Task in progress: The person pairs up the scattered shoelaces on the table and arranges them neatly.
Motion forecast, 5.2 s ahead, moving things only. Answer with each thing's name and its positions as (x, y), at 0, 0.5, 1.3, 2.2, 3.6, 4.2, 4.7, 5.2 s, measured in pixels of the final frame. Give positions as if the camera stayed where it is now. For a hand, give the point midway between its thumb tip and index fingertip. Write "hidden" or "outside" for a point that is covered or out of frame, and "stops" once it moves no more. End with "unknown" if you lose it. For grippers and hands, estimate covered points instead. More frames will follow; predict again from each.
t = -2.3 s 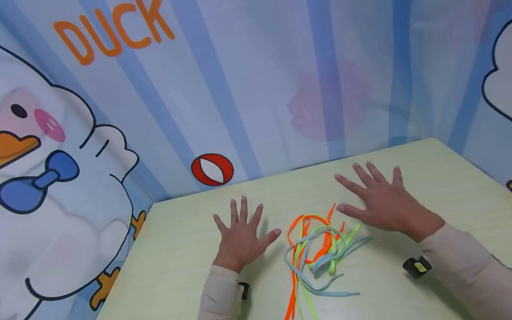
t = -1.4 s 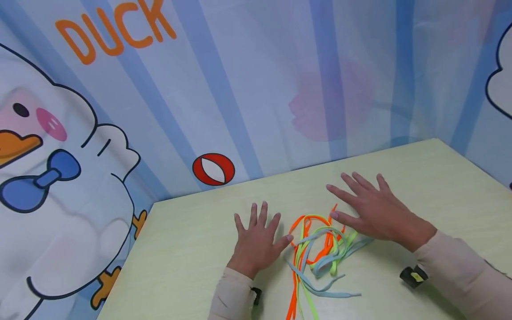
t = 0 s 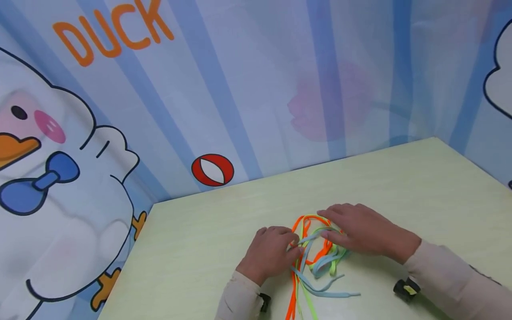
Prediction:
neon green shoelace: (334, 249) (328, 236) (322, 249) (314, 257) (309, 234) (303, 223) (301, 216) (303, 207)
tangle of orange and blue shoelaces: (318, 258) (318, 259) (319, 268) (318, 280) (319, 273) stops
left hand: (295, 241) (294, 244) (293, 256) (305, 242) (302, 237) (282, 226) (272, 221) (260, 212)
right hand: (316, 220) (321, 232) (322, 246) (317, 249) (315, 229) (323, 220) (332, 213) (342, 204)

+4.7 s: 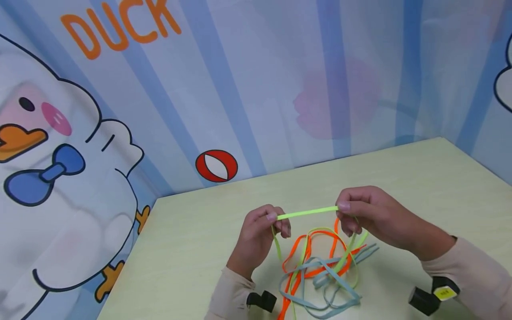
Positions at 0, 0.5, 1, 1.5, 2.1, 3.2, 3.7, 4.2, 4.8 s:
neon green shoelace: (307, 212) (309, 204) (310, 191) (309, 181) (307, 178) (305, 178) (307, 183) stops
left hand: (276, 218) (265, 209) (257, 200) (248, 192) (237, 186) (230, 186) (227, 187) (224, 189) (221, 190)
right hand: (338, 211) (348, 202) (359, 187) (359, 174) (361, 167) (366, 167) (370, 167) (374, 167) (379, 166)

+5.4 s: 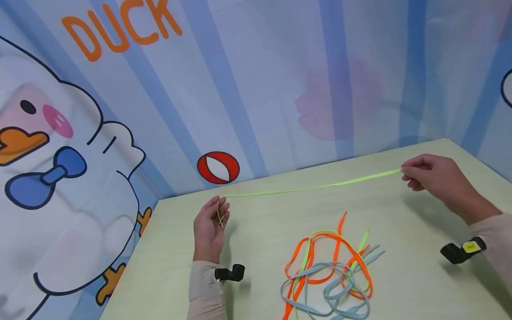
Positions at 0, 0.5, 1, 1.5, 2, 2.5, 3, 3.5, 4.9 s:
neon green shoelace: (312, 188) (312, 190) (313, 193) (314, 203) stops
left hand: (219, 196) (219, 197) (222, 197) (222, 201) (221, 203) (218, 206) (221, 206) (228, 205) (256, 205)
right hand: (389, 168) (391, 171) (391, 172) (388, 176) (389, 178) (390, 179) (392, 178) (388, 179) (336, 196)

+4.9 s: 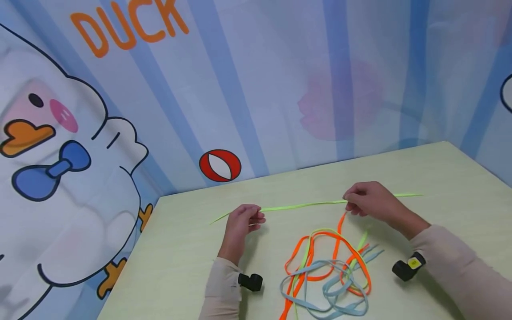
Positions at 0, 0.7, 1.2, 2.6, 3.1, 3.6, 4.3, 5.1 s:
neon green shoelace: (321, 230) (321, 230) (324, 232) (319, 231) (313, 227) (312, 224) (312, 223) (305, 219)
left hand: (257, 203) (266, 207) (269, 209) (284, 214) (303, 223) (301, 221) (293, 221) (282, 217)
right hand: (337, 195) (321, 219) (322, 231) (318, 227) (313, 222) (313, 218) (314, 213) (317, 214)

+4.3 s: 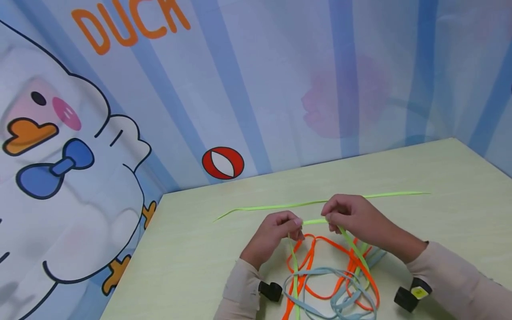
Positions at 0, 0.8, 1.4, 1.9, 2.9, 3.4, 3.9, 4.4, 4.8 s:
neon green shoelace: (315, 221) (309, 218) (311, 212) (312, 213) (311, 203) (311, 200) (311, 196) (311, 192) (312, 189)
left hand: (297, 220) (286, 215) (286, 212) (284, 208) (271, 202) (264, 199) (257, 197) (255, 196) (250, 195)
right hand: (318, 212) (321, 213) (324, 207) (330, 206) (341, 195) (345, 190) (348, 187) (353, 181) (358, 176)

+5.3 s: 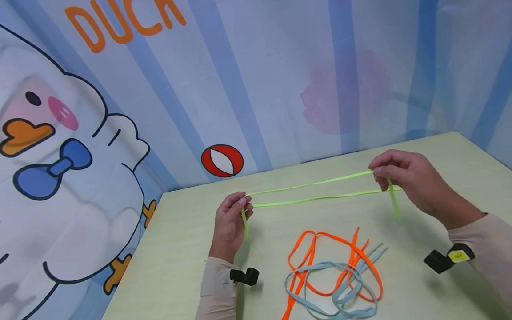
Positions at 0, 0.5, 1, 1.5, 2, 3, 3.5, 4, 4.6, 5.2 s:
neon green shoelace: (312, 184) (312, 184) (312, 185) (312, 185) (312, 184) (313, 185) (313, 186) (314, 185) (314, 187) (315, 194)
left hand: (246, 192) (243, 192) (238, 192) (236, 192) (235, 192) (230, 194) (228, 196) (226, 196) (225, 196) (228, 200)
right hand: (363, 170) (367, 168) (370, 168) (372, 167) (376, 166) (378, 167) (381, 168) (383, 170) (386, 170) (385, 174)

